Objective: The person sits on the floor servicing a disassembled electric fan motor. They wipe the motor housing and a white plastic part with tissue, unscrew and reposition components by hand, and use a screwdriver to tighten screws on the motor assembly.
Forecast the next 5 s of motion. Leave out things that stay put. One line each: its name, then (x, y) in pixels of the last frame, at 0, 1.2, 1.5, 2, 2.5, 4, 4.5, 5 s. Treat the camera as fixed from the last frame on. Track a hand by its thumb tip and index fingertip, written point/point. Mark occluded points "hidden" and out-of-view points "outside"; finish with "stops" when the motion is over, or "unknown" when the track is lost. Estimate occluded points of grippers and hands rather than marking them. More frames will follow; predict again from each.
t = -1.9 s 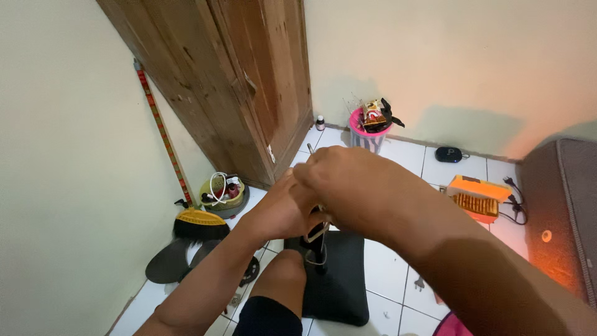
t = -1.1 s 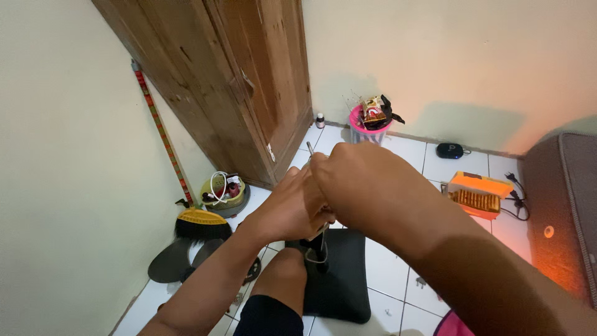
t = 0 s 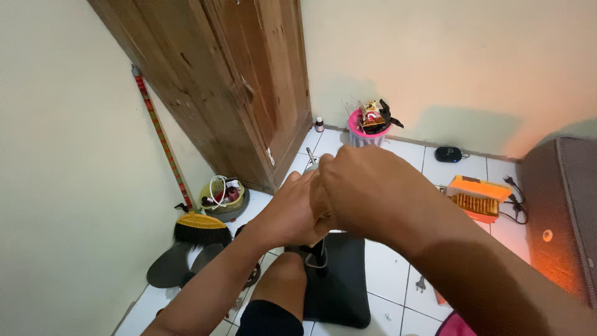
green-handled screwdriver: hidden (402, 224) (374, 277) (402, 284) (401, 282) hidden (339, 204) (343, 202)
left hand: (333, 223)/(336, 201) (348, 216)/(339, 205) (356, 297)/(352, 286) (294, 330)/(288, 319) outside/(242, 334) (337, 232)/(310, 179) (343, 234)/(314, 179) (347, 236)/(318, 180)
right hand: (347, 212)/(332, 191) (419, 228)/(400, 243) (365, 286)/(350, 287) (390, 274)/(385, 282) (401, 275)/(390, 289) (347, 216)/(357, 203) (342, 214)/(367, 201) (358, 206)/(373, 201)

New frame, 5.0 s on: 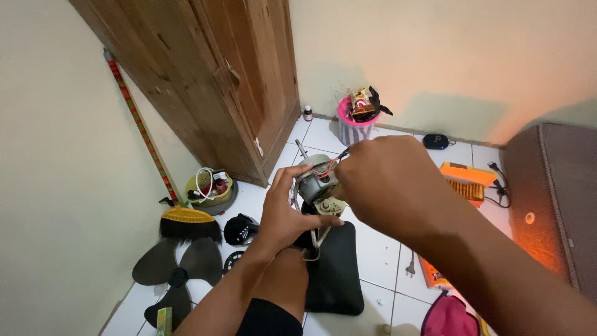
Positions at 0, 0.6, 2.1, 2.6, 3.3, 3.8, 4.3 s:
left hand: (341, 225)/(310, 170) (342, 224)/(311, 172) (346, 226)/(317, 173) (343, 224)/(317, 176) (337, 222)/(314, 175) (340, 224)/(318, 182) (336, 221)/(307, 177)
right hand: (352, 195)/(367, 189) (358, 191)/(358, 186) (329, 184)/(336, 173) (321, 186)/(329, 179) (317, 187)/(321, 180) (318, 196)/(314, 183) (318, 192)/(316, 188)

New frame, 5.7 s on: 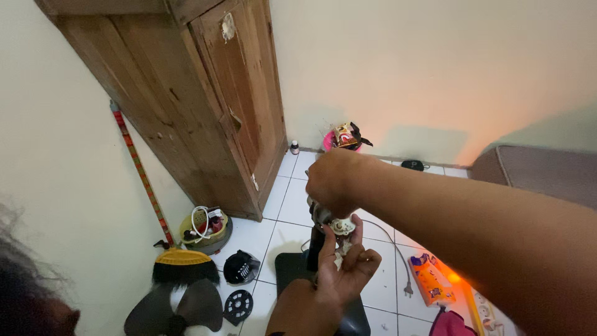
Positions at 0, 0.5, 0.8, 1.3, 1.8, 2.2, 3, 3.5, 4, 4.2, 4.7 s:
green-handled screwdriver: hidden hidden hidden hidden hidden hidden hidden hidden hidden (315, 181) (299, 178)
crumpled white tissue: (341, 252) (347, 253) (346, 252) (345, 252) (345, 252) (340, 279) (308, 208) (300, 209) (301, 207) (298, 206) (293, 201)
left hand: (323, 225)/(357, 220) (326, 224)/(363, 220) (327, 224)/(364, 220) (323, 226)/(359, 224) (326, 227)/(361, 222) (333, 238)/(354, 257) (331, 216)/(331, 204) (324, 214)/(328, 207) (324, 215)/(323, 205) (326, 215)/(322, 206) (322, 204)/(314, 196)
right hand: (341, 208)/(339, 204) (357, 206)/(357, 196) (355, 205)/(355, 195) (334, 210)/(334, 198) (328, 205)/(338, 194) (340, 200)/(341, 184) (321, 207)/(328, 180) (318, 202)/(314, 170) (310, 192)/(312, 156) (332, 185)/(341, 167) (329, 237)/(345, 219)

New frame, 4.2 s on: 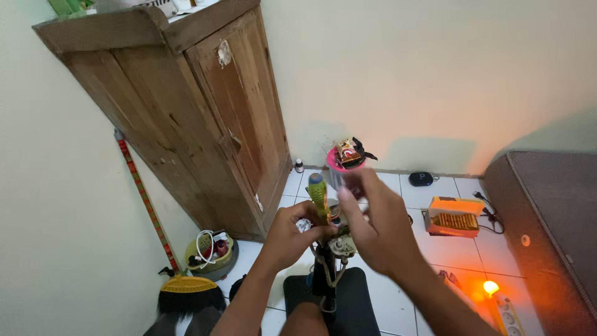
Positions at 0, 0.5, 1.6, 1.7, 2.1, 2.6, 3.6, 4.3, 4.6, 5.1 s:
green-handled screwdriver: (319, 198) (303, 196) (274, 229) (275, 235) (283, 240) (288, 243) (290, 256) (299, 295) (288, 298) (278, 316)
white plastic gearbox cover: (342, 245) (346, 245) (349, 242) (347, 244) (346, 239) (352, 229) (378, 237) (383, 305) (358, 318) (347, 322)
crumpled white tissue: (303, 225) (298, 220) (282, 252) (283, 257) (289, 263) (294, 267) (294, 279) hidden hidden hidden
left hand: (333, 233)/(328, 224) (328, 221)/(319, 214) (308, 243)/(299, 239) (310, 248)/(299, 244) (316, 257)/(306, 252) (319, 259)/(310, 254) (319, 274)/(310, 264) (322, 325)/(325, 320) (329, 328)/(328, 321) outside/(326, 330)
right hand: (335, 201)/(343, 182) (337, 256)/(353, 236) (342, 252)/(356, 238) (342, 253)/(355, 239) (342, 251)/(356, 233) (349, 242)/(360, 226) (389, 239)/(384, 239) (386, 326)/(388, 304) (372, 330)/(367, 308) outside/(364, 326)

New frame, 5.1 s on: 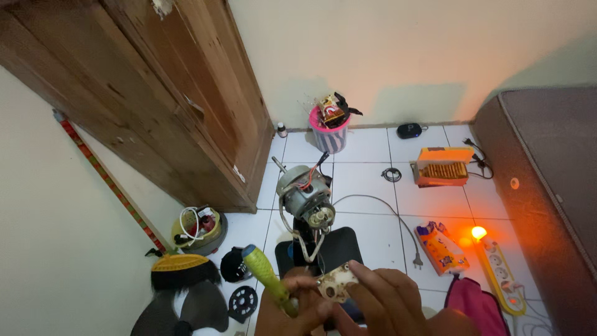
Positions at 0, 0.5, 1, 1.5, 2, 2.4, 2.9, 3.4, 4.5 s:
green-handled screwdriver: (271, 283) (252, 265) (232, 271) (230, 271) (225, 257) (223, 260) (226, 261) stops
white plastic gearbox cover: (337, 283) (306, 266) (282, 273) (280, 280) (275, 273) stops
white plastic gear shaft: (324, 214) (324, 214) (327, 215) (332, 215) (335, 223) (329, 223) (331, 222) (328, 226) (326, 225)
left hand: (323, 306)/(320, 290) (298, 279)/(297, 280) (272, 280)/(275, 288) (268, 285)/(274, 280) (262, 276)/(269, 271) stops
right hand: (334, 303)/(353, 286) (334, 267)/(340, 236) (342, 214)/(342, 206) (350, 214)/(350, 207) (348, 217)/(349, 213) (343, 214)/(342, 210) (345, 216)/(344, 215) (339, 221)/(339, 218) (334, 217)/(336, 213)

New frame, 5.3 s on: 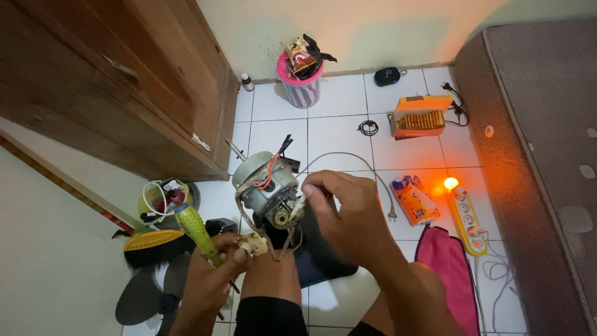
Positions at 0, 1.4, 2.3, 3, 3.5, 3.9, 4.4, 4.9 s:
green-handled screwdriver: (201, 237) (203, 237) (202, 240) (202, 244) (202, 247) (197, 246) (195, 250) (196, 251)
white plastic gear shaft: (298, 206) (301, 204) (306, 201) (281, 207) (290, 207) (291, 207) (282, 202) hidden
left hand: (241, 250)/(246, 245) (244, 251)/(251, 244) (243, 252)/(247, 250) (244, 253)/(250, 253) (242, 254)/(246, 254) (238, 254)/(244, 248) (236, 256)/(242, 253) (238, 260)/(241, 257)
right hand: (310, 186)/(312, 183) (317, 190)/(317, 187) (321, 183)/(325, 188) (281, 213)/(287, 203) (294, 208)/(298, 200) (295, 205)/(301, 201) (282, 198)/(286, 191) (271, 207)/(276, 198)

